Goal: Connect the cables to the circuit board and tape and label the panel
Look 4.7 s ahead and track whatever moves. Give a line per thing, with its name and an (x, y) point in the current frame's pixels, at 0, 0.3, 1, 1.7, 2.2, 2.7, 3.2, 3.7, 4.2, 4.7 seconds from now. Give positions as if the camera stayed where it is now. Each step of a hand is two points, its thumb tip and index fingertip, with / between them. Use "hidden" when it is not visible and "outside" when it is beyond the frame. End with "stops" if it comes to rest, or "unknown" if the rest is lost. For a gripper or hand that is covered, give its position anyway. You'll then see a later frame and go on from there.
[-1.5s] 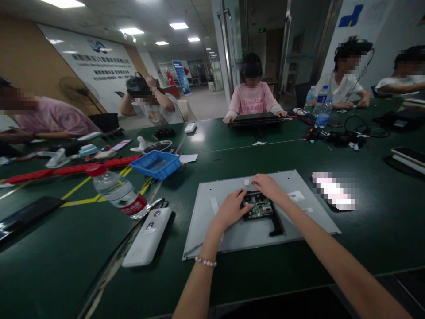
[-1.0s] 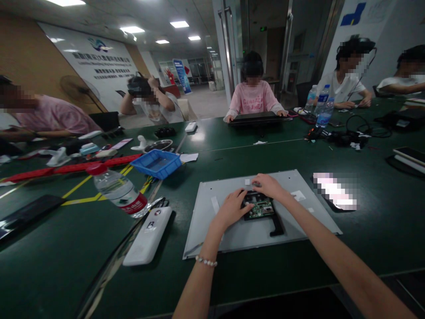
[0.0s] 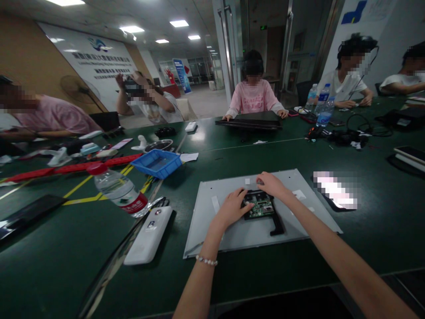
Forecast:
small white tape piece: (247, 181) (247, 181) (246, 186) hidden hidden hidden (253, 188) stops
right hand: (259, 185)/(258, 183) (256, 183)/(254, 181) (250, 190)/(246, 184) (255, 187)/(253, 188) (256, 190)/(253, 190) (258, 190)/(249, 186) (256, 191)/(256, 193) (255, 192)/(256, 193) (280, 203)/(275, 190) (286, 203)/(278, 201)

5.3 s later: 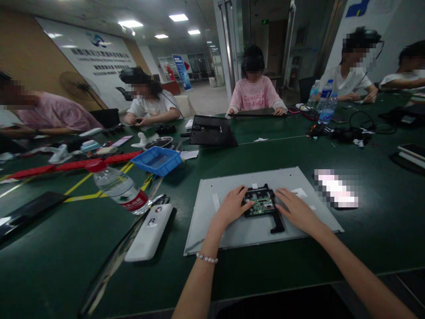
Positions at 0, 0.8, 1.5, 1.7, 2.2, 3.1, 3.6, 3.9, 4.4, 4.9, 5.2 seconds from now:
long white tape strip: (216, 201) (216, 201) (216, 201) (216, 201) (221, 203) (234, 206) (229, 209) stops
grey cable bundle: (197, 244) (197, 244) (224, 214) (224, 216) (228, 215) (227, 223) (225, 223) (230, 217) (231, 213) stops
left hand: (252, 202)/(250, 188) (247, 198)/(244, 183) (225, 217)/(227, 207) (222, 215)/(228, 209) (228, 218)/(232, 213) (230, 225)/(231, 214) (226, 224)/(227, 211) (227, 225)/(234, 210) (227, 226)/(235, 212) (228, 226)/(234, 213) (229, 222)/(233, 210)
right hand: (278, 206)/(274, 193) (285, 203)/(277, 193) (278, 200)/(271, 190) (263, 204)/(254, 194) (237, 217)/(223, 206) (240, 216)/(236, 216) (235, 221)/(232, 221) (235, 221)/(231, 221) (236, 223)/(232, 222) (237, 225)/(234, 224) (236, 244)/(233, 225)

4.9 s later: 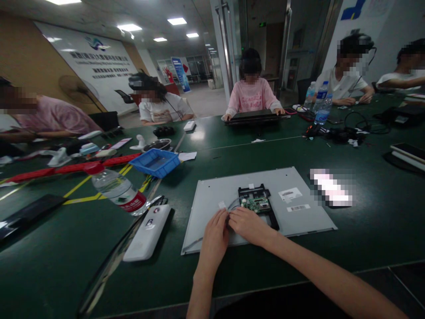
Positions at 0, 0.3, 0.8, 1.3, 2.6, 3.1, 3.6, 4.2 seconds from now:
grey cable bundle: (229, 210) (221, 222) stops
left hand: (224, 226)/(230, 213) (226, 222)/(230, 211) (227, 220)/(227, 207) (227, 220)/(229, 207) (227, 220)/(229, 208) (247, 206)/(251, 195) (264, 202)/(265, 201) (265, 204)/(268, 201)
right hand: (233, 225)/(231, 224) (232, 244)/(229, 225) (236, 253)/(231, 227) (277, 210)/(274, 196) (284, 200)/(278, 197) (269, 202)/(263, 200) (271, 201)/(265, 199) (273, 203)/(268, 200)

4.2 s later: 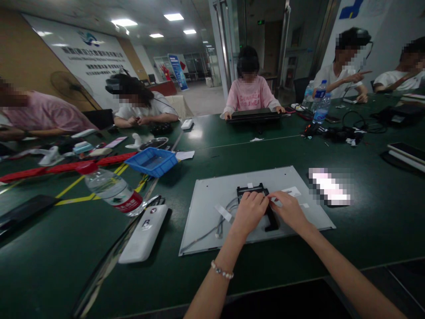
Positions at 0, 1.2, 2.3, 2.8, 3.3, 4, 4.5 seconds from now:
left hand: (265, 203)/(267, 200) (268, 210)/(270, 207) (272, 214)/(274, 203) (269, 213)/(272, 208) (269, 213)/(273, 206) (269, 213)/(273, 206) (253, 214)/(255, 199)

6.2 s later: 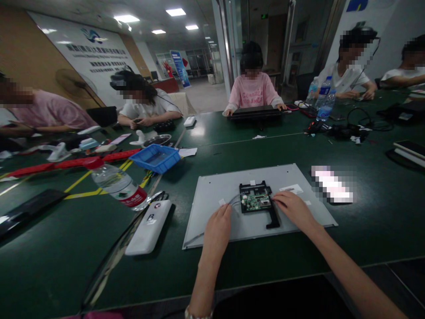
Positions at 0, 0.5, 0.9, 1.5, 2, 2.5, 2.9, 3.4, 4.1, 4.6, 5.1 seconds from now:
long white tape strip: (222, 203) (214, 199) (215, 199) (215, 201) stops
grey cable bundle: (230, 206) (224, 213) (198, 236) stops
left hand: (226, 217)/(232, 207) (218, 211)/(223, 201) (224, 211)/(226, 204) (227, 207)/(227, 196) (260, 190)/(261, 181) (254, 189)/(257, 189) (253, 189)/(256, 189) (251, 179)/(253, 180) (252, 181)/(253, 174) (255, 199)/(249, 182) (255, 200)/(249, 182)
right hand: (278, 203)/(271, 200) (289, 195)/(282, 192) (288, 196)/(282, 193) stops

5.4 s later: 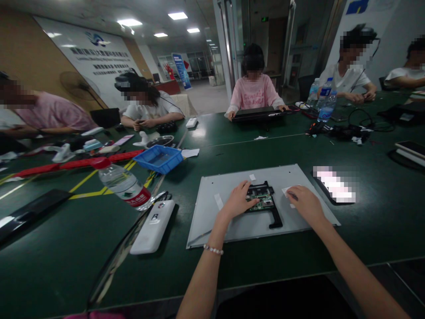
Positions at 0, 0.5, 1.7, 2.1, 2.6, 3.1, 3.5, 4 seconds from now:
right hand: (290, 195)/(287, 194) (272, 186)/(268, 176) (259, 182)/(254, 177) (254, 178)/(253, 179) (258, 175)/(258, 177) (286, 181)/(281, 176) (292, 194)/(286, 191) (287, 191)/(284, 186)

